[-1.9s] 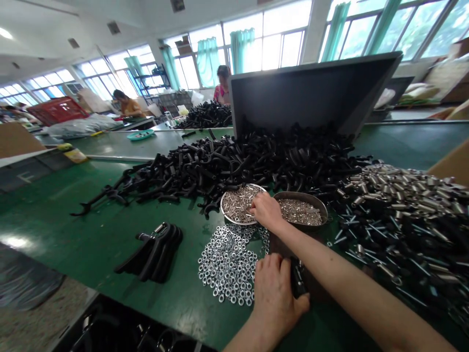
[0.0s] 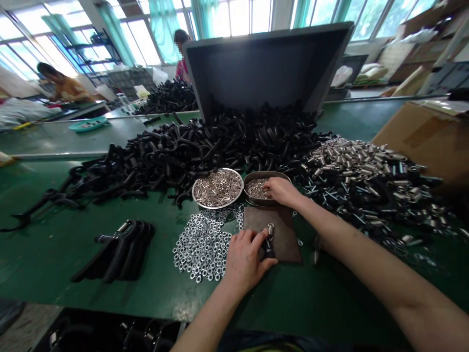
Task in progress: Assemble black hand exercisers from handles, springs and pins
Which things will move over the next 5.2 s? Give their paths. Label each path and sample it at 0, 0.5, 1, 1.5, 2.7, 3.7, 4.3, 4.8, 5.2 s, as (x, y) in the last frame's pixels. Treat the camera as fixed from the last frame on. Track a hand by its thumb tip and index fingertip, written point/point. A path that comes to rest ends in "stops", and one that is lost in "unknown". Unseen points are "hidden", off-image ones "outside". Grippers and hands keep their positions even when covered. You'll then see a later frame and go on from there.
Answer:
black exerciser handle with spring: (267, 247) (267, 247) (267, 246) (255, 243) (273, 246) (273, 245) (286, 254) (290, 256) (295, 264)
black hooked handle: hidden hidden hidden hidden hidden hidden hidden (190, 173) (195, 202)
wooden-handled hammer: (318, 250) (318, 250) (318, 250) (318, 250) (351, 262) (331, 255) (359, 270) stops
left hand: (275, 261)/(268, 231) (274, 262)/(268, 231) (275, 262)/(267, 232) (243, 223)/(254, 228) (280, 267)/(270, 237) (280, 264)/(269, 238) (267, 239)/(264, 222) (200, 164)/(198, 166) (201, 210)/(196, 192)
right hand: (267, 194)/(263, 193) (265, 185)/(264, 186) (256, 194)/(256, 188) (275, 197)/(272, 195) (330, 257)/(332, 246) (328, 258)/(316, 239) (285, 239)/(278, 233) (285, 240)/(284, 244) (285, 244)/(282, 245)

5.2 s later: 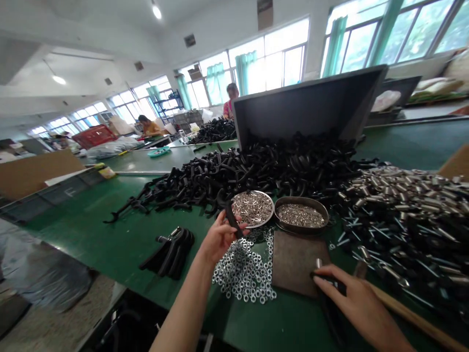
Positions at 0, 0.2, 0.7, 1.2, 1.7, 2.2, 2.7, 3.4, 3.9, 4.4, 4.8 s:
black exerciser handle with spring: (331, 303) (320, 304) (321, 313) (325, 327) (307, 301) (301, 310) (305, 294) stops
black hooked handle: (231, 218) (254, 261) (291, 284) (294, 288) (281, 282) (282, 294) (281, 284) (281, 284) (281, 284) (280, 290) (285, 284)
wooden-handled hammer: (392, 303) (392, 303) (392, 303) (392, 303) (392, 303) (392, 303) (392, 303) (392, 303) (392, 303) (392, 303) (413, 319)
left hand: (237, 225)/(233, 210) (269, 266)/(263, 254) (333, 312)/(306, 279) (333, 320)/(312, 287) (311, 310)/(282, 244) (309, 321)/(286, 262) (270, 236)/(268, 227) (255, 219)/(255, 219) (276, 248)/(273, 248) (289, 269)/(291, 268) (292, 269)/(296, 273)
right hand: (318, 275)/(315, 277) (316, 274)/(309, 277) (318, 276)/(316, 284) (314, 283)/(312, 293) (306, 274)/(301, 287) (292, 280)/(297, 287) (288, 240)/(292, 246) (261, 209)/(258, 206) (291, 243)/(293, 248) (299, 255)/(297, 253) (390, 307)/(399, 307)

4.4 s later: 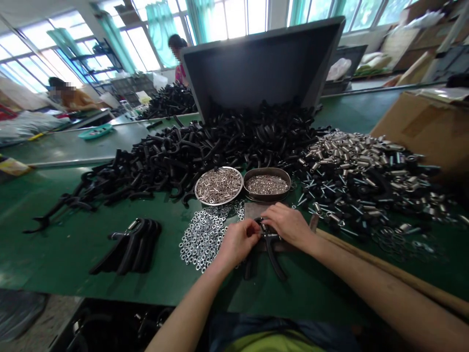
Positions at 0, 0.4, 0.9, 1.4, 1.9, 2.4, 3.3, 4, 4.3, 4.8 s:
black exerciser handle with spring: (272, 252) (274, 252) (275, 252) (273, 252) (248, 232) (260, 231) (255, 239) (255, 239) (255, 242) (256, 244)
black hooked handle: (251, 254) (256, 248) (254, 241) (252, 241) (259, 239) (277, 248) stops
wooden-handled hammer: (348, 250) (348, 250) (305, 228) (313, 247) (363, 259) (323, 240) (323, 240) (323, 240) (323, 240) (354, 252)
left hand: (258, 235)/(260, 233) (260, 234)/(264, 236) (261, 240)/(262, 234) (255, 245)/(253, 236) (259, 236)/(258, 226) (271, 257)/(267, 237) (260, 186)/(262, 187) (254, 215)/(250, 213) (263, 223)/(260, 223) (272, 232)/(268, 231)
right hand: (266, 220)/(265, 219) (333, 244)/(338, 242) (291, 222)/(281, 217) (298, 246)/(282, 230) (342, 251)/(335, 238) (267, 187)/(268, 184) (279, 208)/(276, 208) (272, 214)/(270, 217) (271, 216)/(268, 215) (343, 252)/(343, 243)

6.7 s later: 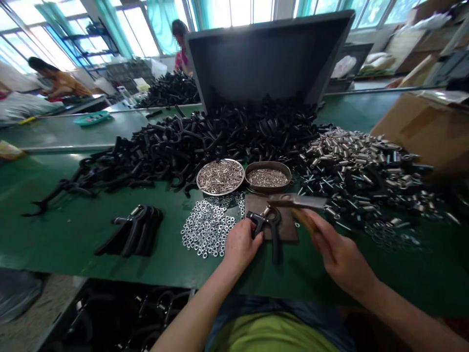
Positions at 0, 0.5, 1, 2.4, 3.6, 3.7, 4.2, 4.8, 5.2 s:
black exerciser handle with spring: (256, 225) (162, 203) (120, 226) stops
black hooked handle: (276, 236) (178, 211) (133, 231) stops
wooden-handled hammer: (314, 227) (330, 233) (343, 237) (353, 246) stops
black slotted exerciser handle: hidden hidden hidden (234, 205) (242, 246) (240, 243) (240, 245) (254, 249) (271, 251)
steel coil spring: hidden hidden hidden (315, 196) (292, 237) (291, 239) (270, 243) (281, 230) (281, 239)
left hand: (260, 234)/(256, 231) (170, 210)/(169, 210) (183, 186)/(183, 183) (243, 215)/(233, 209) (231, 240)/(236, 240) (229, 240)/(235, 239) (266, 246)/(266, 240) (272, 243)/(269, 245) (294, 253)/(286, 249)

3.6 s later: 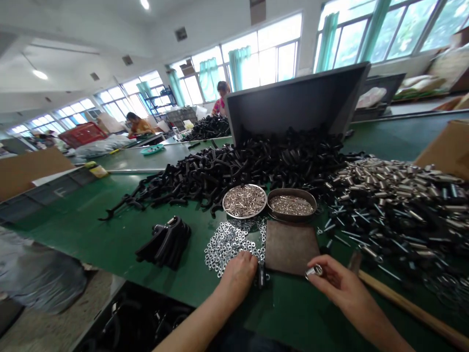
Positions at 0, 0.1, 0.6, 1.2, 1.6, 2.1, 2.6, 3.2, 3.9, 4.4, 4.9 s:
black slotted exerciser handle: (261, 275) (259, 271) (258, 270) (273, 279) (292, 283) (295, 289) (288, 282) (279, 279) (284, 279) (279, 270) (271, 269)
steel coil spring: (314, 271) (314, 273) (290, 273) (301, 260) (301, 270) (303, 267) (292, 255) (284, 250) (275, 245) (271, 243) (262, 240)
black-knobbed adjustment screw: hidden hidden hidden hidden hidden hidden hidden (323, 244) (289, 261) (289, 264) (280, 259)
left hand: (250, 266)/(255, 266) (248, 265)/(254, 265) (285, 276)/(286, 270) (292, 274)/(289, 277) (318, 290)/(308, 285) (313, 291)/(304, 293) (281, 245)/(301, 271) (280, 252)/(291, 270) (276, 252)/(279, 259) (278, 252)/(281, 257) (270, 249)/(273, 251)
right hand: (309, 274)/(308, 270) (310, 275)/(309, 271) (292, 275)/(294, 275) (301, 262)/(298, 255) (304, 271)/(294, 270) (321, 212)/(318, 215) (304, 256)/(297, 247) (324, 254)/(319, 247) (301, 264)/(290, 262) (293, 253)/(283, 256) (286, 263)/(279, 250)

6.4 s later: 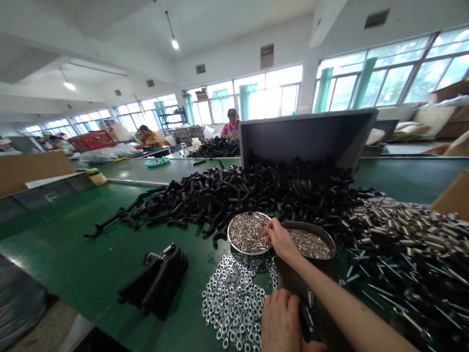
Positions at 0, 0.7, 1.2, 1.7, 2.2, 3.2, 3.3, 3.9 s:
black slotted exerciser handle: (308, 321) (307, 320) (308, 322) (310, 323) (300, 325) (303, 322) (296, 320) (280, 318)
steel coil spring: (311, 297) (313, 298) (316, 299) (317, 302) (298, 286) (303, 285) (297, 284) (282, 277)
black-knobbed adjustment screw: hidden (311, 326) (311, 326) (313, 325) (287, 296) (294, 294) (290, 295) hidden
left hand: outside/(302, 308) (319, 344)/(302, 310) (320, 348)/(309, 300) (321, 344)/(308, 298) (283, 288)/(296, 299) (291, 288)/(300, 297) (291, 290)/(295, 292) (278, 291)/(278, 284)
right hand: (267, 229)/(264, 232) (308, 302)/(302, 301) (313, 255)/(310, 254) (306, 241)/(304, 243) (319, 304)/(320, 308) (328, 287)/(327, 288) (328, 286)/(327, 287) (294, 266)/(286, 265)

